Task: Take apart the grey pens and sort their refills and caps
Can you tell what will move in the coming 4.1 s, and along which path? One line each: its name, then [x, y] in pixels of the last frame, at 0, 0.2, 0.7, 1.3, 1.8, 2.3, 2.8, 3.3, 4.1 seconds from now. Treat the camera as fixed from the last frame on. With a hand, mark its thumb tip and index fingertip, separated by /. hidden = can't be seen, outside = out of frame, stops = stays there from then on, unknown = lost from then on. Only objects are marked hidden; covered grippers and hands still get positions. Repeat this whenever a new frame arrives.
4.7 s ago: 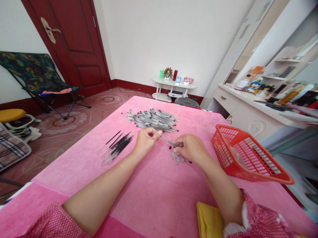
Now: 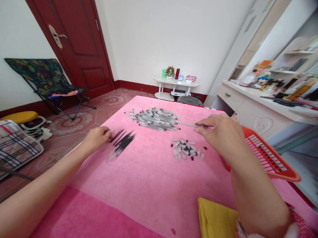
grey pen: [190, 124] [189, 125] [213, 116] hidden hidden hidden hidden hidden hidden
left hand: [114, 132]/[111, 138] [119, 132]/[116, 138] [176, 146]/[177, 147] [161, 128]/[164, 128] [161, 131]/[163, 130] [172, 128]/[171, 126] [169, 131]/[164, 138] [169, 129]/[161, 136] [169, 131]/[168, 135]
right hand: [196, 127]/[197, 124] [195, 128]/[194, 125] [215, 123]/[215, 117] [229, 124]/[233, 129] [196, 130]/[196, 132] [181, 136]/[176, 137] [184, 138]/[182, 142] [184, 135]/[181, 134] [186, 135]/[183, 133]

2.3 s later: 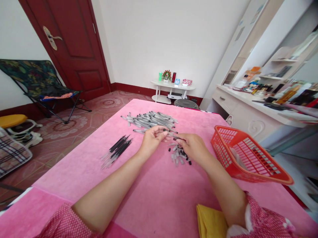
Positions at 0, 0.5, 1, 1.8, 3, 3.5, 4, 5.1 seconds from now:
grey pen: [171, 136] [175, 140] [174, 138] [177, 138] [182, 139] [188, 135] [189, 128] [187, 131]
black pen refill: hidden hidden hidden hidden [172, 141] [131, 134] [111, 145] [111, 145]
left hand: [170, 133]/[168, 130] [167, 136]/[162, 143] [166, 134]/[158, 141] [167, 136]/[166, 140] [173, 142]/[172, 141] [121, 138]/[119, 142] unknown
right hand: [179, 141]/[174, 142] [182, 143]/[180, 146] [182, 140]/[179, 138] [183, 140]/[181, 137] [189, 139]/[187, 138] [191, 136]/[190, 133] [184, 131]/[184, 130] [182, 130]/[183, 130]

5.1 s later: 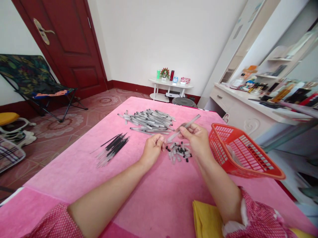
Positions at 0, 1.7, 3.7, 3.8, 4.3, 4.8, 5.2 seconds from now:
grey pen: [184, 128] [207, 128] [225, 127] hidden hidden hidden hidden
grey pen: hidden hidden [141, 132] [141, 131] [165, 133] [166, 138] [167, 136]
left hand: [164, 137]/[165, 145] [188, 179]/[183, 193] [149, 137]/[151, 136] [149, 138]/[151, 136] [169, 135]/[167, 135] [166, 138]/[170, 135] [166, 133]/[166, 132]
right hand: [179, 128]/[180, 128] [215, 112]/[207, 122] [216, 125]/[219, 130] [208, 126]/[210, 130] [170, 141]/[166, 135] [169, 141]/[164, 143] [166, 138]/[165, 146]

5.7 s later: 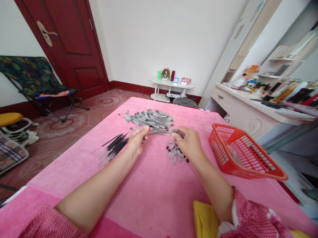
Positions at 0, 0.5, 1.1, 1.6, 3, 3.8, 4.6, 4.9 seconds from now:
grey pen: [178, 132] [179, 133] [178, 135] [185, 131] [177, 130] [178, 131] [185, 128] [181, 129]
left hand: [152, 126]/[150, 127] [175, 152]/[180, 144] [174, 147]/[177, 139] [180, 152]/[182, 147] [161, 133]/[162, 144] [164, 135]/[164, 140] [158, 132]/[156, 142] [160, 133]/[165, 139]
right hand: [174, 135]/[173, 135] [175, 135]/[173, 135] [174, 132]/[173, 132] [189, 120]/[186, 120] [177, 129]/[177, 127] [178, 129]/[178, 127] [188, 126]/[186, 125] [183, 127]/[182, 126]

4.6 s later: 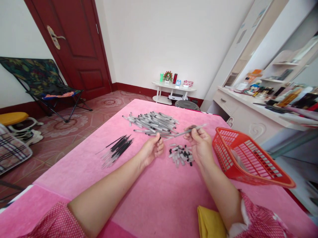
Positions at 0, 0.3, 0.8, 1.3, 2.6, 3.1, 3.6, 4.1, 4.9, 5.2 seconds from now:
grey pen: [190, 131] [185, 132] [210, 125] [185, 146] hidden hidden hidden hidden hidden hidden
black pen refill: [168, 139] [165, 142] [157, 135] hidden [133, 147] stops
left hand: [162, 134]/[159, 144] [164, 135]/[168, 141] [157, 136]/[152, 143] unknown
right hand: [192, 129]/[190, 128] [187, 131]/[186, 130] [213, 122]/[210, 122] [181, 143]/[184, 145] [163, 154]/[161, 154] [187, 148]/[187, 149] [176, 154]/[174, 152] [171, 154]/[170, 154] [162, 138]/[162, 136] [168, 145]/[164, 144]

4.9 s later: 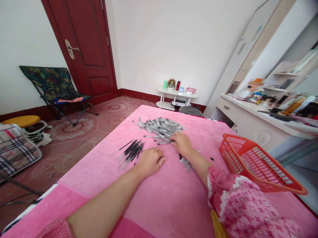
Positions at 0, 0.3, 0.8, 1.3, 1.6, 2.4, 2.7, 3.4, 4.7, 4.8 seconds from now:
grey pen: [168, 142] [172, 147] [180, 146] [182, 147] stops
left hand: [166, 158]/[162, 160] [162, 150]/[162, 143] [166, 151]/[168, 143] [160, 154]/[156, 156] [146, 162]/[143, 144] [138, 165]/[136, 145] [136, 158]/[132, 141] [176, 149]/[178, 148] [174, 148]/[172, 151] [173, 148]/[171, 154]
right hand: [173, 143]/[172, 141] [179, 150]/[175, 149] [186, 149]/[181, 149] [186, 149]/[181, 149] [185, 150]/[180, 148] [184, 151]/[179, 150] [183, 151]/[179, 152] [188, 152]/[185, 155] [184, 150]/[183, 149] [185, 150]/[182, 149]

